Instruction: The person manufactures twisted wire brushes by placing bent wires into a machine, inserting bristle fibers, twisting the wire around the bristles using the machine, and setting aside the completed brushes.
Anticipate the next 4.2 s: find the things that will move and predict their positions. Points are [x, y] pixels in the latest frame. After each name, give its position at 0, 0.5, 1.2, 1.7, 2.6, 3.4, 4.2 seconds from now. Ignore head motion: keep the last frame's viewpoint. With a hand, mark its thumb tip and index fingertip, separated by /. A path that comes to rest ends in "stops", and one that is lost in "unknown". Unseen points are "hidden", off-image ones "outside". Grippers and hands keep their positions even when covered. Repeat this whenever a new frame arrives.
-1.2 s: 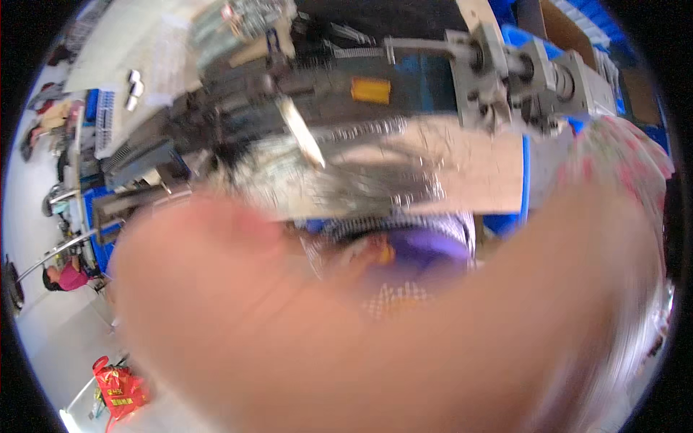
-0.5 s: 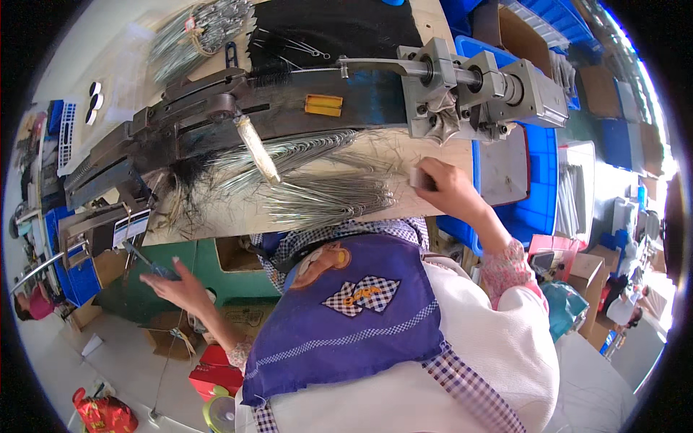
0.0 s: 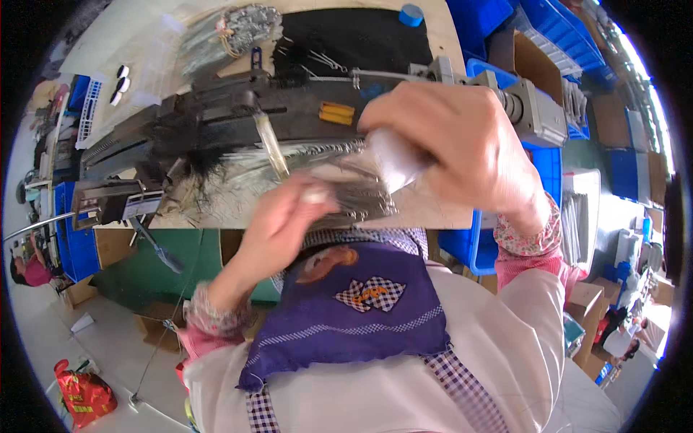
yellow bristle clamp: [336, 113] [336, 113] [336, 113] [336, 113] [343, 107] [398, 111] [297, 78]
small flat metal plate: [394, 160] [334, 92] [339, 76] [271, 82] hidden hidden hidden
bent U-shaped wire: [338, 168] [236, 111] [340, 86] [272, 83] [323, 82] stops
bunch of black bristles: hidden hidden hidden hidden [195, 162] [285, 90] [292, 72]
left hand: [321, 196]/[325, 188] [249, 125]/[275, 131] [335, 94]/[331, 99] [222, 143]/[257, 149] [170, 172]/[188, 170] [288, 84]/[303, 96] [243, 80]/[308, 70]
right hand: [412, 142]/[387, 117] [359, 90]/[338, 76] [348, 85]/[348, 72] [268, 88]/[265, 73] [344, 101]/[352, 90] [413, 103]/[407, 95] [317, 46]/[314, 33]

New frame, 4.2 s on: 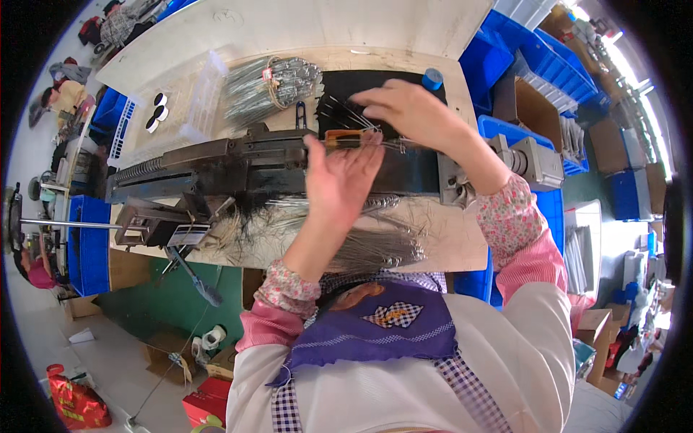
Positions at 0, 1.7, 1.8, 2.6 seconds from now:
yellow bristle clamp: [349, 137] [331, 138] [331, 137] [394, 159]
small flat metal plate: hidden [342, 136] [348, 132] [436, 241]
left hand: [307, 135]/[361, 131] [285, 144]/[336, 146] [281, 144]/[334, 145] [258, 250]/[247, 223]
right hand: [371, 113]/[365, 99] [365, 151]/[368, 144] [367, 153]/[362, 143] [433, 245]/[434, 236]

